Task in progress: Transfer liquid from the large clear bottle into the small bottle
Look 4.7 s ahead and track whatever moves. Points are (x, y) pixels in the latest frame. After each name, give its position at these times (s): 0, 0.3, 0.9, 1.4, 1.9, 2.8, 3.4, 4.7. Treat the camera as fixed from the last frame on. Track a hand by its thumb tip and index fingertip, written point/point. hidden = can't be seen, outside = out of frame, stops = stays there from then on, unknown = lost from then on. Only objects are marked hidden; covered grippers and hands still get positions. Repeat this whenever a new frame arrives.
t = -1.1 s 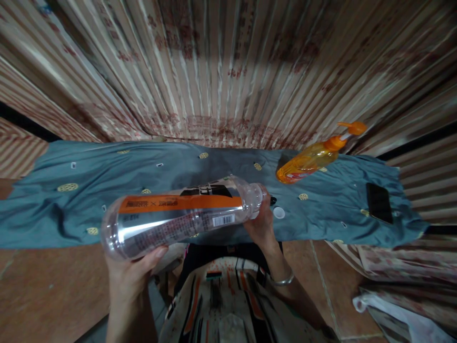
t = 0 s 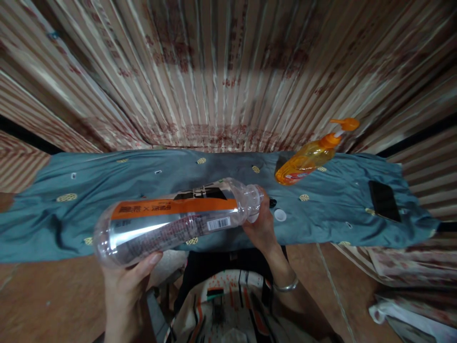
left hand: (160, 246)/(128, 218) (162, 247)/(130, 219) (167, 246)/(137, 219) (166, 244)/(135, 217) (164, 246)/(133, 218) (163, 248)/(136, 223) (165, 247)/(140, 226) (166, 250)/(135, 228)

